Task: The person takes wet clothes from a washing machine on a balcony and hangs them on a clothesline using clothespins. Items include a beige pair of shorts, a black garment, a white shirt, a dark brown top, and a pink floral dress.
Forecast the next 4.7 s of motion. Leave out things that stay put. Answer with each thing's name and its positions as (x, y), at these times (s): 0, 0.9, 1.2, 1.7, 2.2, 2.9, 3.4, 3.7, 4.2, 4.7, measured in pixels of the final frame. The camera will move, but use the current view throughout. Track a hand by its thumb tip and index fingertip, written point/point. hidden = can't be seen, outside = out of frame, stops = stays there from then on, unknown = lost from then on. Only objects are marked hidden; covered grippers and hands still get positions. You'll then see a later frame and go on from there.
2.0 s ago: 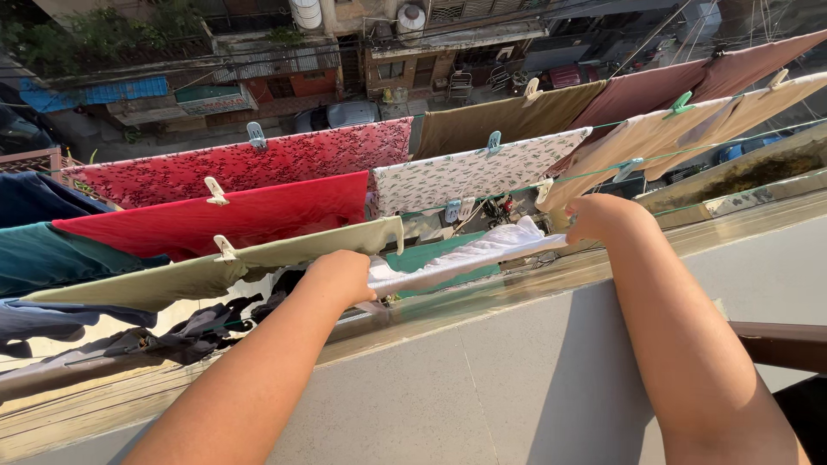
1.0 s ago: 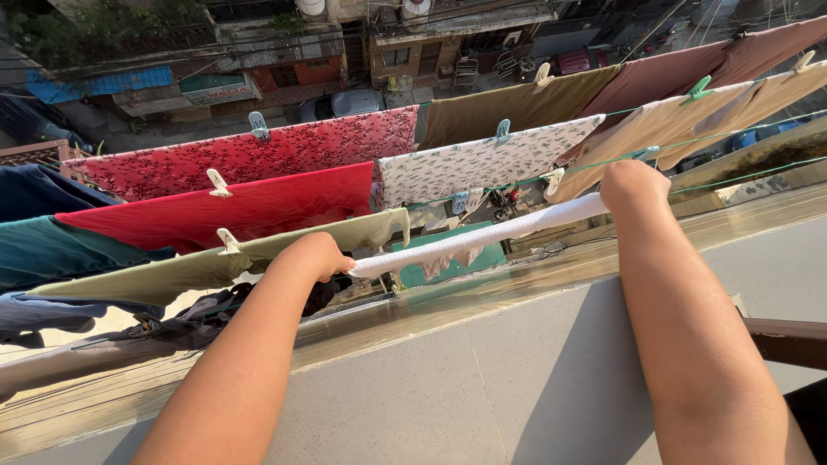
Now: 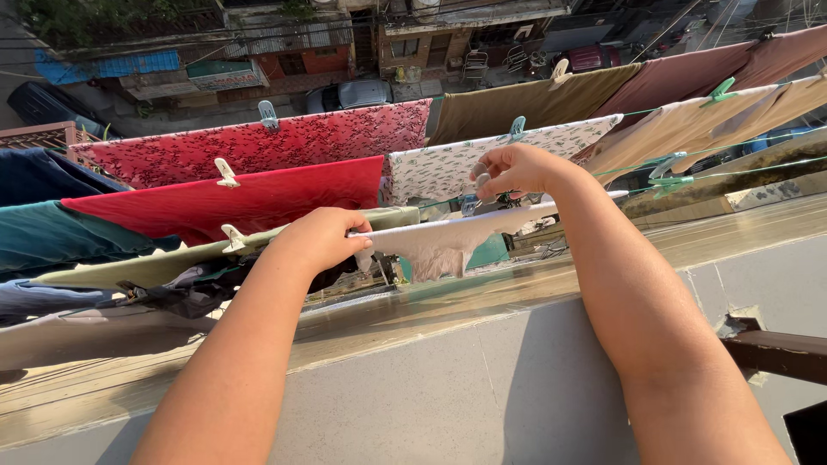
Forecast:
white garment: (465, 238) (459, 258) (445, 272) (432, 279) (432, 279) hidden hidden hidden hidden hidden
grey-beige clothespin: (481, 185) (476, 233) (476, 233) (476, 233) (476, 233) hidden hidden hidden hidden hidden
left hand: (367, 245)/(364, 240) (365, 256)/(365, 249) (361, 252)/(363, 244) (360, 268)/(364, 260) (326, 310)/(327, 277) outside outside outside unknown
right hand: (483, 196)/(477, 179) (515, 246)/(506, 181) (490, 243)/(473, 213) (508, 250)/(491, 194) (567, 266)/(559, 249) outside outside unknown

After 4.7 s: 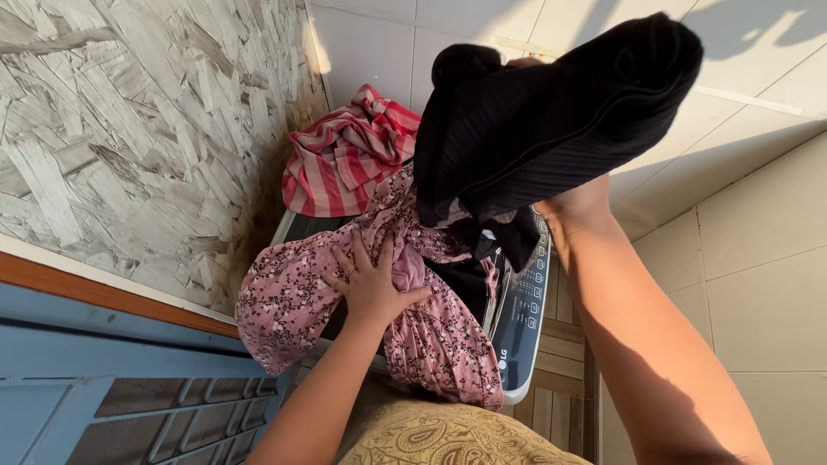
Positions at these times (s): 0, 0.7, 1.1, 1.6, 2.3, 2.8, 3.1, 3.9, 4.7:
black ribbed garment with grey patches: (543, 136) outside outside outside outside outside outside hidden hidden
left hand: (425, 293)/(389, 238) (531, 368)/(506, 329) (732, 445)/(730, 418) outside outside outside unknown
right hand: (535, 118)/(525, 91) outside outside outside unknown

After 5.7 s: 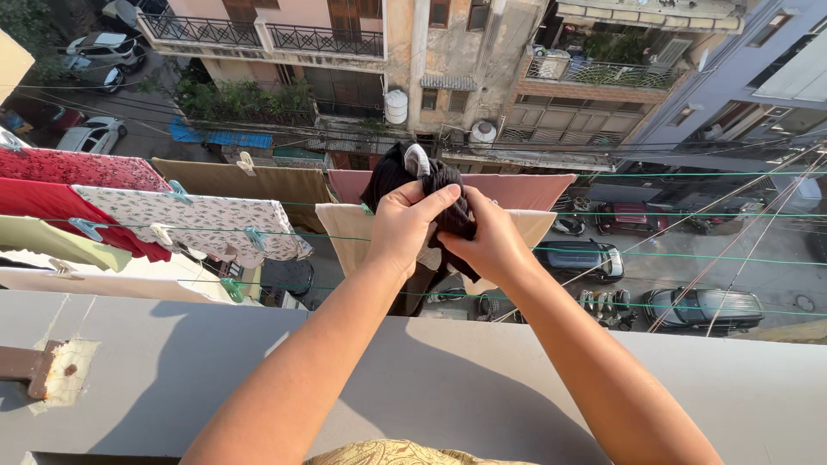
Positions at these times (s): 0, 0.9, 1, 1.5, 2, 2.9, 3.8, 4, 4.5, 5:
black ribbed garment with grey patches: (420, 207) (411, 195) (410, 180) (434, 273) (431, 311) (422, 275) (411, 277) stops
light blue clothespin: (255, 238) (255, 238) (255, 238) (255, 238) (255, 238) (255, 238) (255, 238) (255, 238) (263, 249) (280, 216)
left hand: (451, 189)/(456, 193) (282, 148)/(277, 93) (273, 104)/(269, 71) (348, 274)/(352, 264) (339, 266)/(325, 270) (305, 227)/(313, 215) (203, 221)/(217, 217) (207, 228)/(223, 226) (177, 228)/(187, 227) (180, 229)/(191, 227)
right hand: (440, 236)/(448, 189) (648, 138)/(631, 127) (637, 117)/(623, 111) (512, 269)/(520, 265) (538, 284)/(563, 296) (533, 286)/(547, 272) (424, 241)/(434, 236) (324, 227)/(347, 235) (270, 247)/(286, 253) (291, 224)/(293, 215)

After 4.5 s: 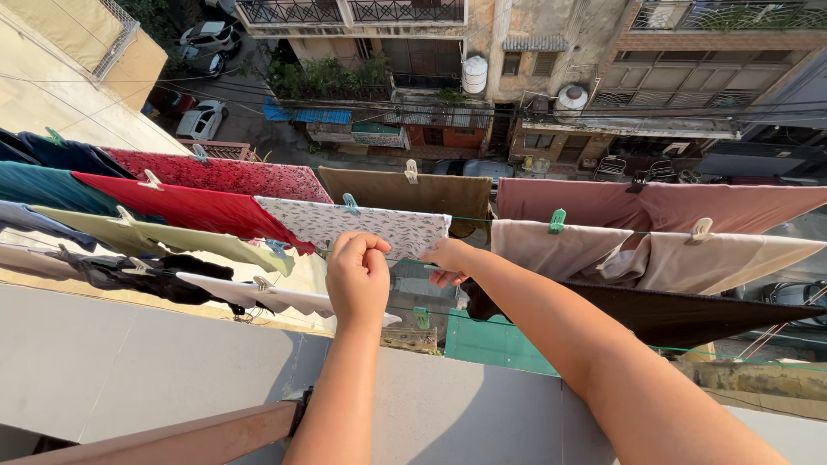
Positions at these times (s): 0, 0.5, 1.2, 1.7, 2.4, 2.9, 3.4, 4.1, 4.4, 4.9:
light blue clothespin: (430, 266) (466, 238) (637, 292) (630, 287) stops
left hand: (374, 252)/(384, 251) (375, 252)/(385, 250) (374, 254)/(386, 251) (387, 240)/(399, 242) outside outside unknown
right hand: (419, 257)/(428, 261) (455, 239)/(455, 228) (628, 289)/(628, 277) (651, 333)/(656, 300) outside outside outside outside outside outside

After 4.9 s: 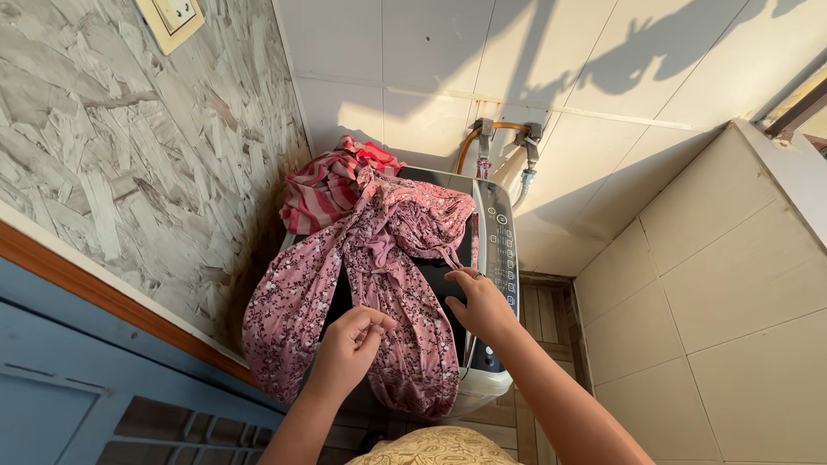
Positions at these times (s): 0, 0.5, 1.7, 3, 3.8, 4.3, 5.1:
pink floral garment: (381, 265) (403, 270) outside hidden hidden hidden hidden
left hand: (378, 328)/(388, 329) (377, 292)/(386, 290) unknown
right hand: (448, 302)/(449, 278) (455, 282)/(447, 262) outside unknown

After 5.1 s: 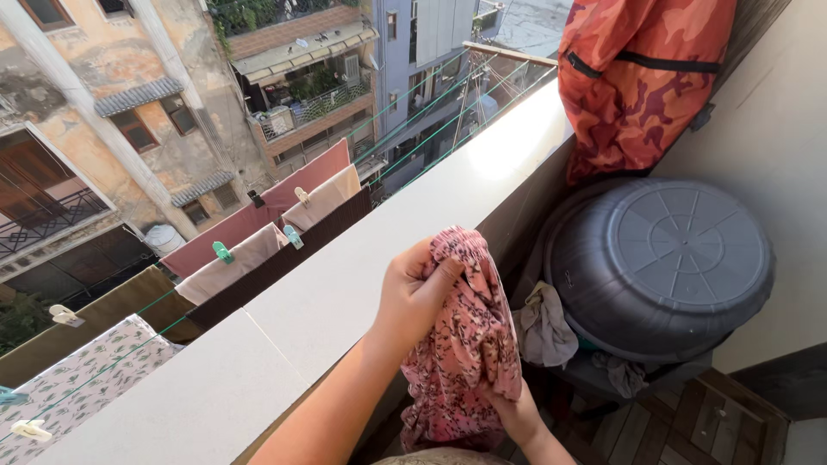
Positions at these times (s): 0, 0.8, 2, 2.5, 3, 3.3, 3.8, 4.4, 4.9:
pink floral garment: (463, 336) (432, 269) (416, 321) (407, 281) (366, 309) (369, 269) (130, 241) (251, 180) (277, 151)
left hand: (459, 257)/(467, 254) (363, 226)/(364, 216) (381, 279)/(392, 266) (413, 347)/(408, 312) (402, 320)/(397, 291) (379, 238)/(396, 238) outside outside (184, 121)/(191, 114)
right hand: (481, 383)/(483, 352) (500, 312)/(510, 266) (431, 313)/(414, 283) (418, 290)/(429, 244) (394, 321)/(377, 291) (393, 335)/(368, 283) (409, 347)/(397, 325) (476, 113)/(474, 88) (395, 75)/(398, 59)

